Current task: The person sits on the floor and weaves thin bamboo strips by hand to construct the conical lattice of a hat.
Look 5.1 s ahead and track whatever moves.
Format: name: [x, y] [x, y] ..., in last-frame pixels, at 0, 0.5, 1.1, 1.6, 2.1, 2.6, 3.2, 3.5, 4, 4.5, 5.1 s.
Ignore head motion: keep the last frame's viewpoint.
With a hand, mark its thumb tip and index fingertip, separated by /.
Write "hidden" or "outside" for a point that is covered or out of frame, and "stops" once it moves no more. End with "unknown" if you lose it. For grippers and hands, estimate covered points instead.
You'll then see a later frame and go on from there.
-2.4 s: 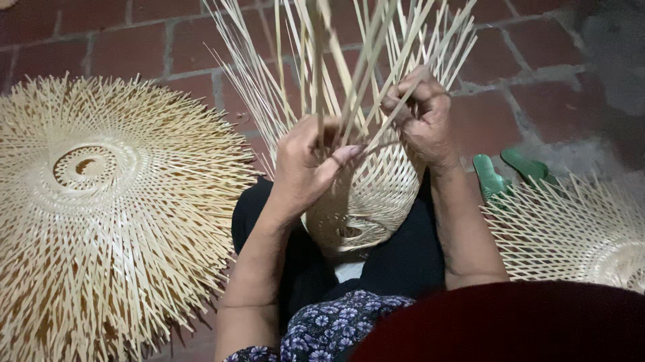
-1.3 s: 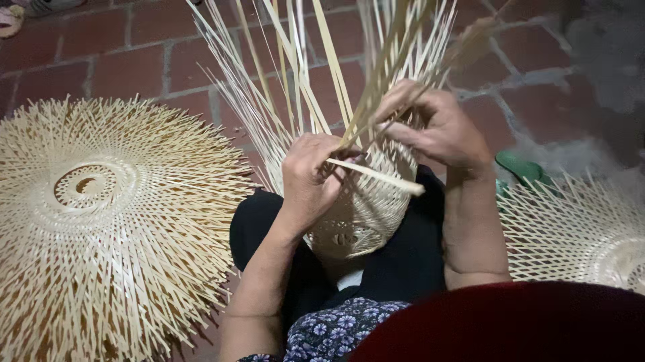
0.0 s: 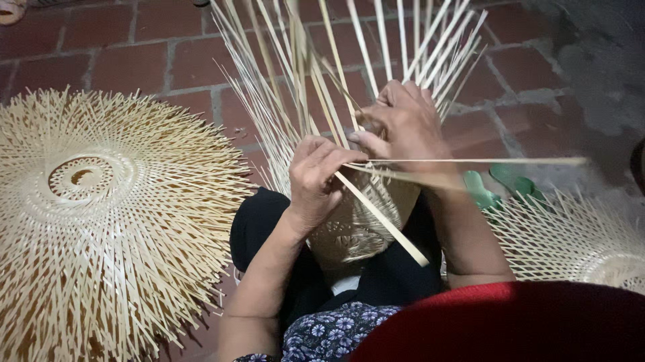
partly woven bamboo hat with long loose strips: [359, 176] [359, 173] [357, 174] [357, 173] [356, 174] [350, 178] [349, 177] [340, 171] [345, 176] [363, 180] [368, 176]
left hand: [364, 166]/[359, 158] [349, 154]/[343, 145] [345, 159]/[342, 155] [359, 142]/[348, 135] [350, 157]/[347, 150] [359, 169]/[353, 157] [342, 162]/[334, 156] [304, 132]/[285, 110] [318, 164]/[306, 142] [356, 165]/[344, 143] [359, 164]/[351, 142]
right hand: [358, 141]/[367, 126] [371, 120]/[381, 106] [380, 94]/[389, 96] [405, 87]/[408, 97] [380, 111]/[392, 98] [347, 136]/[359, 123] [357, 128]/[363, 120] [361, 114]/[371, 118] [398, 117]/[396, 117] [388, 119]/[392, 123] [394, 127]/[398, 107]

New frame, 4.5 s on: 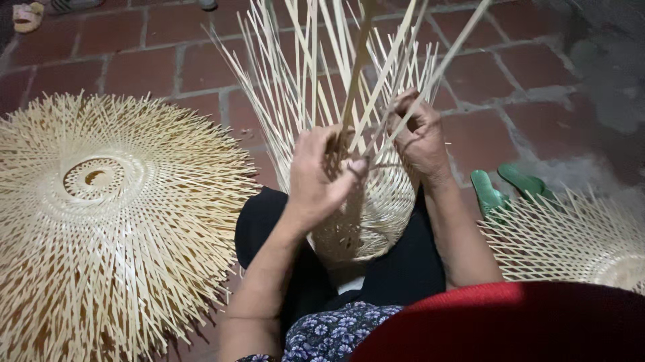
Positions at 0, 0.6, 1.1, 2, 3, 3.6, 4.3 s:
left hand: [355, 162]/[343, 139] [358, 160]/[350, 139] [372, 169]/[367, 156] [381, 153]/[364, 137] [370, 169]/[367, 157] [363, 160]/[356, 152] [355, 163]/[352, 147]
right hand: [388, 116]/[391, 120] [393, 124]/[396, 103] [393, 142]/[389, 125] [392, 120]/[395, 119] [359, 141]/[365, 122] [393, 142]/[393, 130] [362, 130]/[368, 119]

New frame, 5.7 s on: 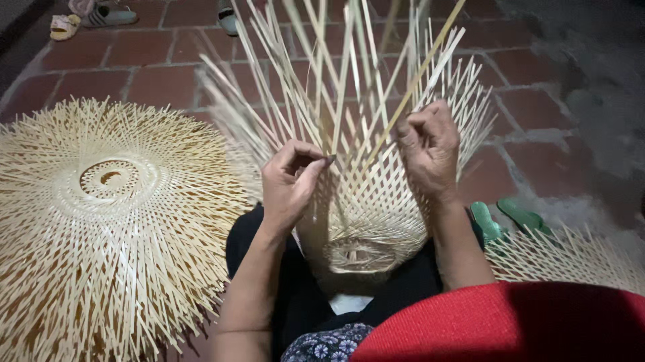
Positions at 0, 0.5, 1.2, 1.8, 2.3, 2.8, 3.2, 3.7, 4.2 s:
partly woven bamboo hat with long loose strips: [363, 181] [371, 190] [378, 188] [383, 193] [379, 192] [387, 188] [394, 182] [387, 182] [375, 186]
left hand: [321, 161]/[323, 159] [355, 169]/[356, 168] [375, 171]/[371, 149] [387, 173]/[384, 154] [389, 183]/[392, 169] [383, 173]/[387, 159] [374, 181]/[392, 161] [380, 169]/[379, 161] [359, 153]/[351, 131]
right hand: [396, 127]/[400, 135] [439, 144]/[436, 149] [413, 141]/[422, 134] [402, 139]/[407, 128] [386, 152]/[392, 143] [405, 141]/[413, 131] [401, 139]/[405, 128] [392, 158]/[395, 156] [392, 139]/[399, 136]

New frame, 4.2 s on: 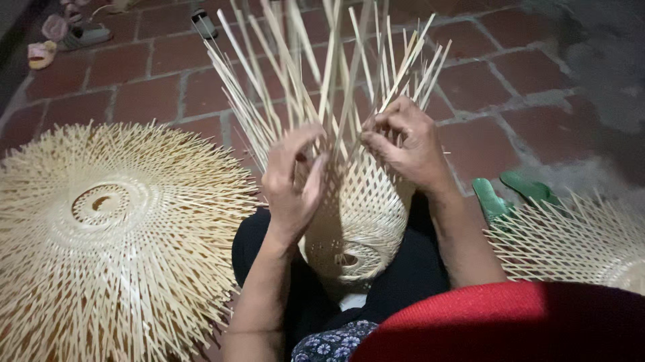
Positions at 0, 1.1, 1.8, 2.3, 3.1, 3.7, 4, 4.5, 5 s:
partly woven bamboo hat with long loose strips: [351, 187] [345, 182] [348, 187] [346, 185] [348, 183] [345, 186] [342, 184] [335, 177] [340, 166]
left hand: [328, 155]/[315, 134] [333, 164]/[321, 145] [346, 167]/[342, 164] [346, 172]/[340, 165] [343, 168]/[339, 159] [337, 171]/[333, 157] [322, 165]/[320, 156] [312, 175]/[312, 160] [293, 150]/[289, 144]
right hand: [364, 135]/[370, 131] [363, 134]/[367, 126] [351, 125]/[361, 107] [357, 132]/[358, 131] [352, 129]/[362, 113] [332, 146]/[333, 132] [350, 152]/[349, 141] [326, 136]/[334, 125] [342, 127]/[349, 125]

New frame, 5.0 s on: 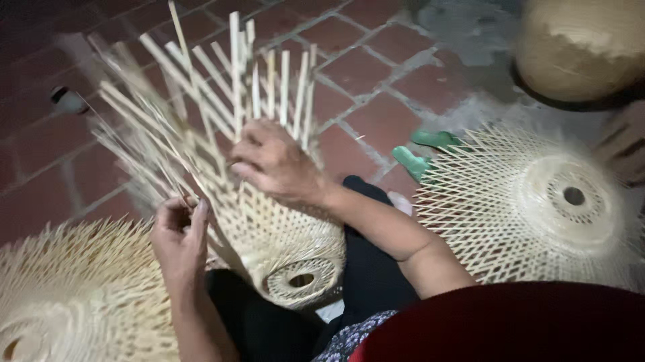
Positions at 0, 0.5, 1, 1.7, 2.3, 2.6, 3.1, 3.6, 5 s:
partly woven bamboo hat with long loose strips: [252, 201] [253, 220] [271, 217] [277, 213] [284, 219] stops
left hand: [200, 204]/[193, 200] [215, 229]/[212, 227] [260, 210]/[240, 194] [283, 204]/[251, 179] [281, 200]/[277, 190] [282, 202]/[275, 194] [270, 196]/[262, 185] [273, 203]/[269, 192] [269, 187]/[249, 180]
right hand: [232, 167]/[240, 162] [270, 150]/[268, 154] [284, 149]/[283, 153] [280, 155]/[291, 158] [274, 159]/[270, 140] [270, 176]/[261, 160] [303, 163]/[298, 157] [266, 153]/[268, 144] [275, 160]/[276, 155]

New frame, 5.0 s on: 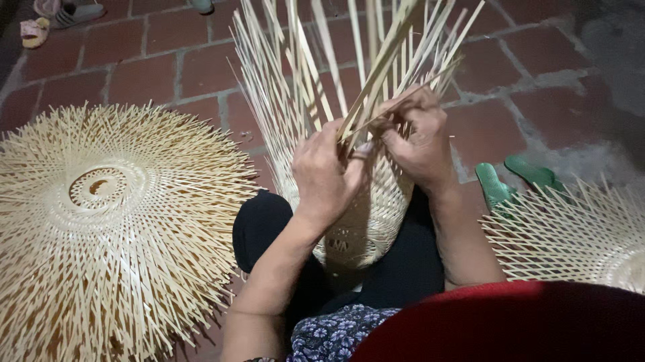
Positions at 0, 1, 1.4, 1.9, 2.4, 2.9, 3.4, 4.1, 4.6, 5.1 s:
partly woven bamboo hat with long loose strips: [363, 179] [353, 179] [348, 175] [353, 179] [367, 165] [360, 171] [342, 157] [347, 170] [373, 165] [368, 175]
left hand: [361, 147]/[347, 132] [350, 165]/[349, 158] [352, 163]/[347, 153] [340, 164]/[341, 151] [329, 164]/[337, 147] [335, 155]/[323, 143] [300, 135]/[291, 123] [335, 160]/[318, 157] [360, 160]/[354, 137] [375, 166]/[373, 154]
right hand: [378, 123]/[380, 118] [346, 137]/[351, 123] [355, 142]/[357, 133] [361, 114]/[366, 94] [348, 130]/[350, 118] [351, 127]/[350, 117] [353, 112]/[356, 115] [393, 124]/[387, 122] [399, 117]/[403, 105] [385, 123]/[389, 110]

